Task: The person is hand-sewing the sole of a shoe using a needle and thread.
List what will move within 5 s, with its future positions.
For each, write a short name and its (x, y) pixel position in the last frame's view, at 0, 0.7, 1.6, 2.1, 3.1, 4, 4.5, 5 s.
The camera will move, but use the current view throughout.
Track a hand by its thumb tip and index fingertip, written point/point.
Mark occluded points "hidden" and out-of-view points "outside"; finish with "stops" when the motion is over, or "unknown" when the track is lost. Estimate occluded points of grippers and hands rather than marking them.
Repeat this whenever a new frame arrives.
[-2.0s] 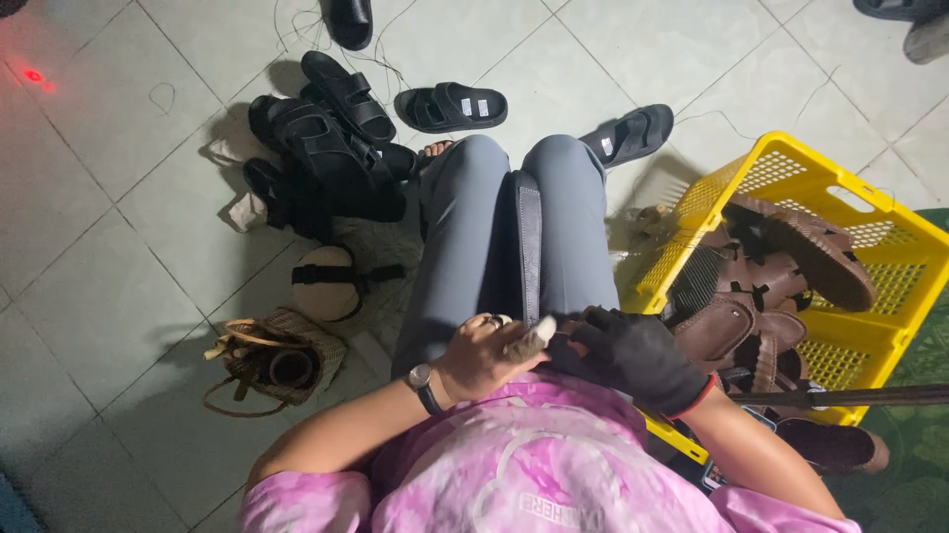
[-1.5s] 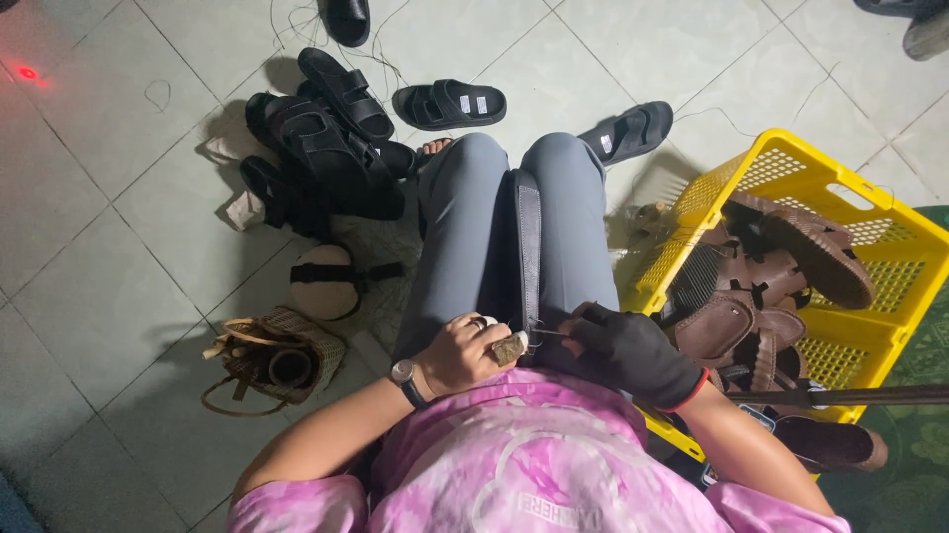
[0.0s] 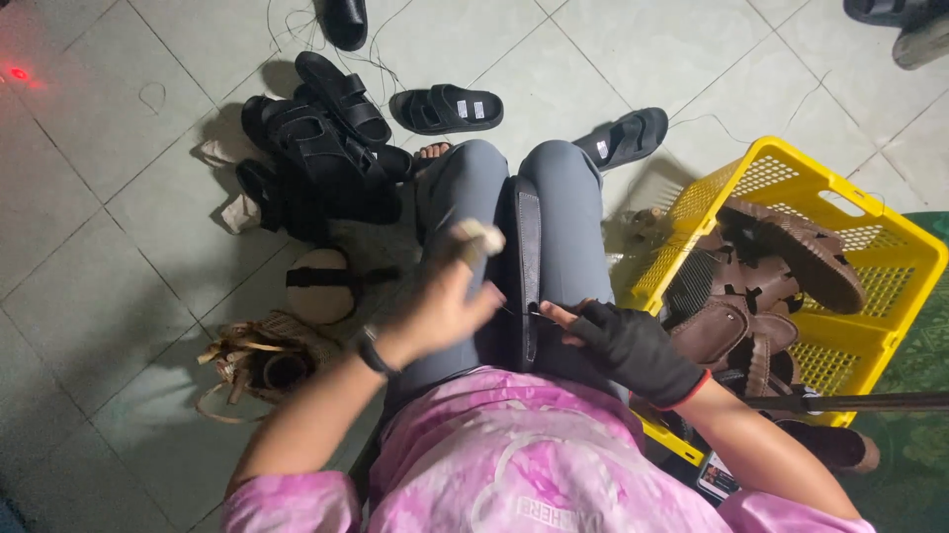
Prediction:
thin sewing thread: (507, 311) hidden hidden hidden (532, 322) (501, 317) (502, 273) hidden
left hand: (498, 292)/(479, 240) (524, 353)/(510, 287) (531, 352)/(521, 297) (509, 316)/(510, 299) (516, 333)/(507, 344) (493, 335)/(469, 332) (486, 157)/(509, 181) (527, 353)/(510, 275)
right hand: (567, 338)/(546, 305) (571, 338)/(538, 306) (551, 354)/(543, 320) (547, 340)/(537, 304) (565, 343)/(554, 323) (553, 342)/(547, 298) (541, 325)/(534, 319) (553, 348)/(535, 309)

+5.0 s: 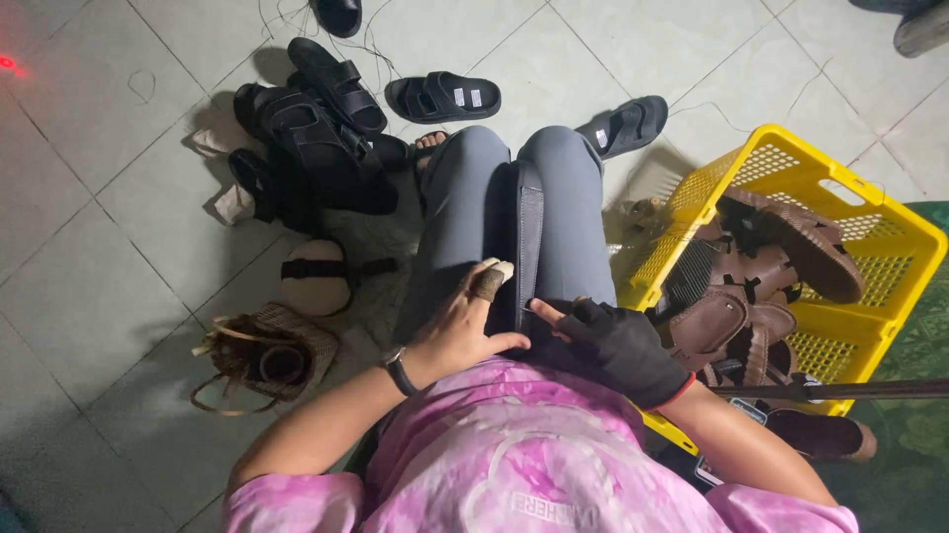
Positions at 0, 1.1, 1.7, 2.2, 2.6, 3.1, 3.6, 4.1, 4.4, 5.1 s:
sewing awl: (546, 312) (547, 316) (550, 311) (559, 334) (669, 283) (547, 315) (557, 309) (547, 305) stops
thin sewing thread: hidden hidden (523, 307) (541, 323) (530, 305) (518, 283) (505, 262) hidden hidden hidden
left hand: (527, 345)/(509, 266) (530, 335)/(513, 283) (519, 320)/(516, 292) (527, 330)/(516, 340) (526, 349)/(506, 348) (510, 317)/(508, 325) (482, 164)/(506, 189) (533, 340)/(517, 258) (529, 340)/(511, 260) (533, 333)/(522, 256)
right hand: (553, 339)/(535, 299) (544, 349)/(537, 301) (554, 340)/(547, 306) (576, 350)/(578, 347) (659, 291)/(658, 292) (552, 354)/(555, 300) (541, 324)/(541, 310) (561, 330)/(542, 298) (566, 329)/(537, 297) (542, 340)/(539, 299)

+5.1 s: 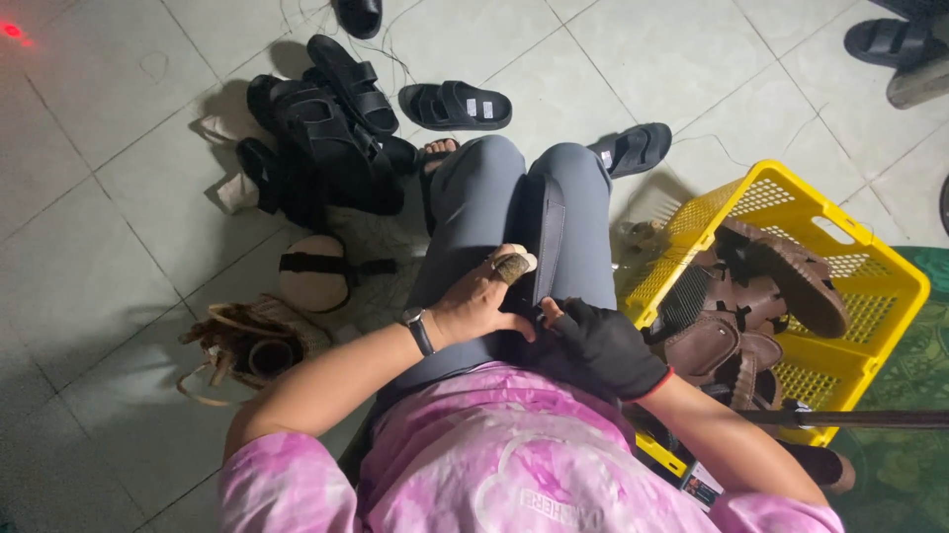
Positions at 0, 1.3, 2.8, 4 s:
sewing awl: (550, 315) (554, 311) (565, 323) (640, 372)
thin sewing thread: hidden hidden (538, 318) (589, 323)
left hand: (539, 340)/(533, 264) (527, 335)/(509, 279) (530, 337)/(511, 350) (552, 298)/(544, 305)
right hand: (548, 348)/(547, 308) (556, 326)/(551, 302) (574, 339)/(564, 327) (642, 367)/(635, 363)

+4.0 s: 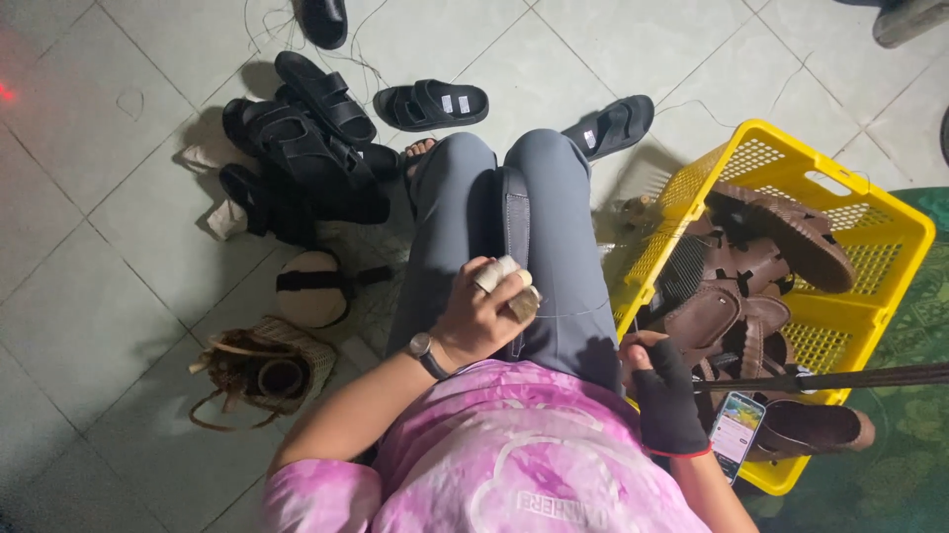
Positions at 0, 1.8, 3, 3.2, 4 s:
black sandal: (515, 249) (515, 256) (514, 239) (515, 244) (537, 240)
sewing awl: (635, 355) hidden (660, 311) (672, 352) hidden
left hand: (532, 293)/(524, 300) (528, 339)/(494, 291) (470, 211)/(445, 166) (538, 274)/(515, 202) (564, 268)/(550, 200)
right hand: (636, 351)/(629, 347) (931, 52)/outside (652, 339)/(658, 289) (679, 404)/(683, 354) (605, 400)/(625, 399)

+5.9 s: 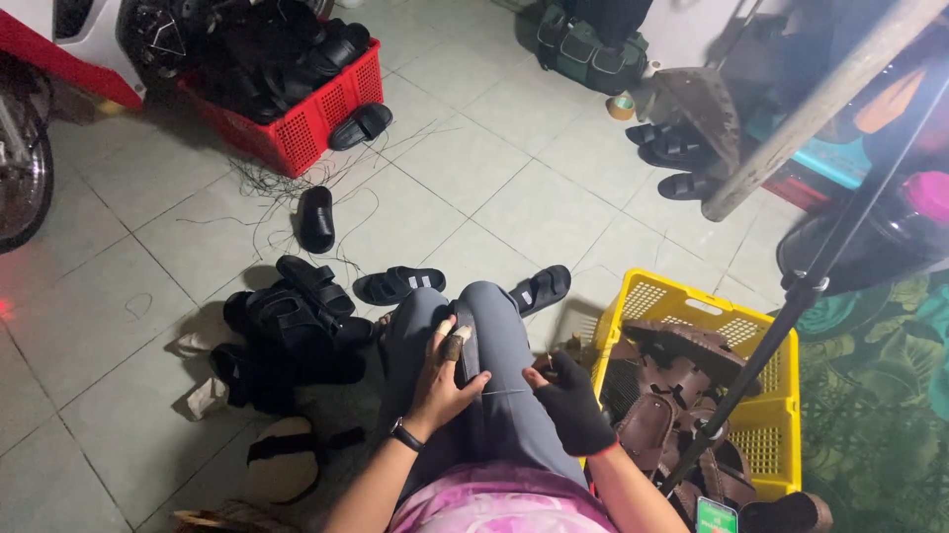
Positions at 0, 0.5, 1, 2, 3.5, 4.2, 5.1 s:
sewing awl: (543, 366) (559, 348) (497, 383) (490, 387) (494, 389) (512, 392) (571, 343)
thin sewing thread: (506, 392) (506, 392) hidden hidden (467, 400) (493, 390) (485, 391)
left hand: (487, 374)/(469, 331) (492, 374)/(471, 328) (483, 421)/(455, 341) (481, 425)/(457, 346) (473, 406)/(457, 401) (461, 417)/(464, 385) (480, 414)/(462, 420)
right hand: (528, 371)/(537, 378) (546, 365)/(540, 360) (504, 392)/(498, 375) (503, 401)/(482, 379) (501, 404)/(498, 387) (538, 412)/(511, 395) (578, 364)/(576, 343)

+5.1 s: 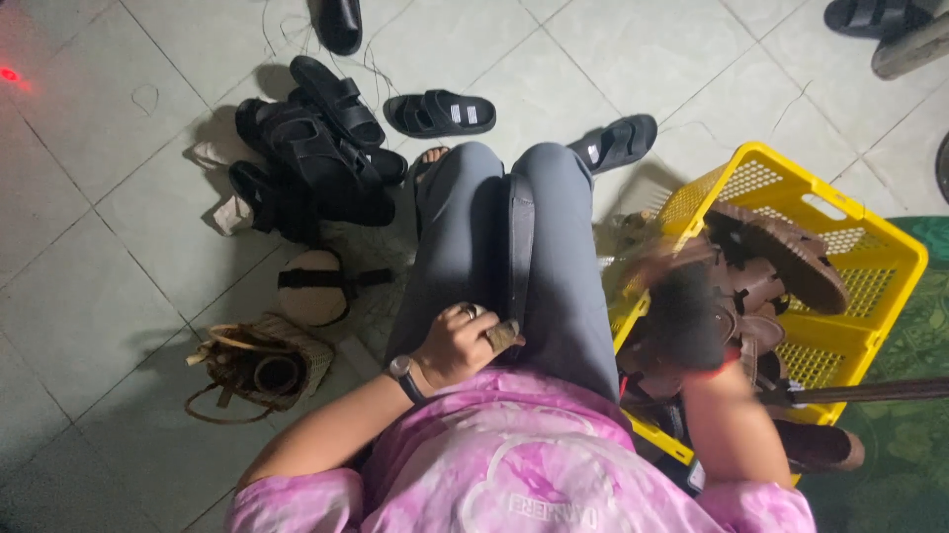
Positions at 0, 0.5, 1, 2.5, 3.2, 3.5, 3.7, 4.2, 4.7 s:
sewing awl: (660, 266) (553, 308) (744, 214) (572, 299) (543, 294) (538, 293) stops
thin sewing thread: (530, 303) (524, 303) hidden hidden (465, 253) (473, 259) (479, 263) (493, 272) (506, 281)
left hand: (521, 336)/(498, 338) (518, 317)/(509, 321) (522, 330)/(499, 313) (490, 257)/(506, 261) (444, 205)/(437, 185) (521, 331)/(500, 248) (520, 332)/(502, 252) (526, 328)/(517, 249) (499, 288)/(498, 268)
right hand: (661, 295)/(667, 269) (559, 324)/(560, 312) (693, 225)/(719, 217) (542, 320)/(543, 312) (558, 314)/(541, 284) (553, 309)/(532, 283) (557, 312)/(534, 286) (544, 307)/(532, 279) (540, 309)/(532, 282)

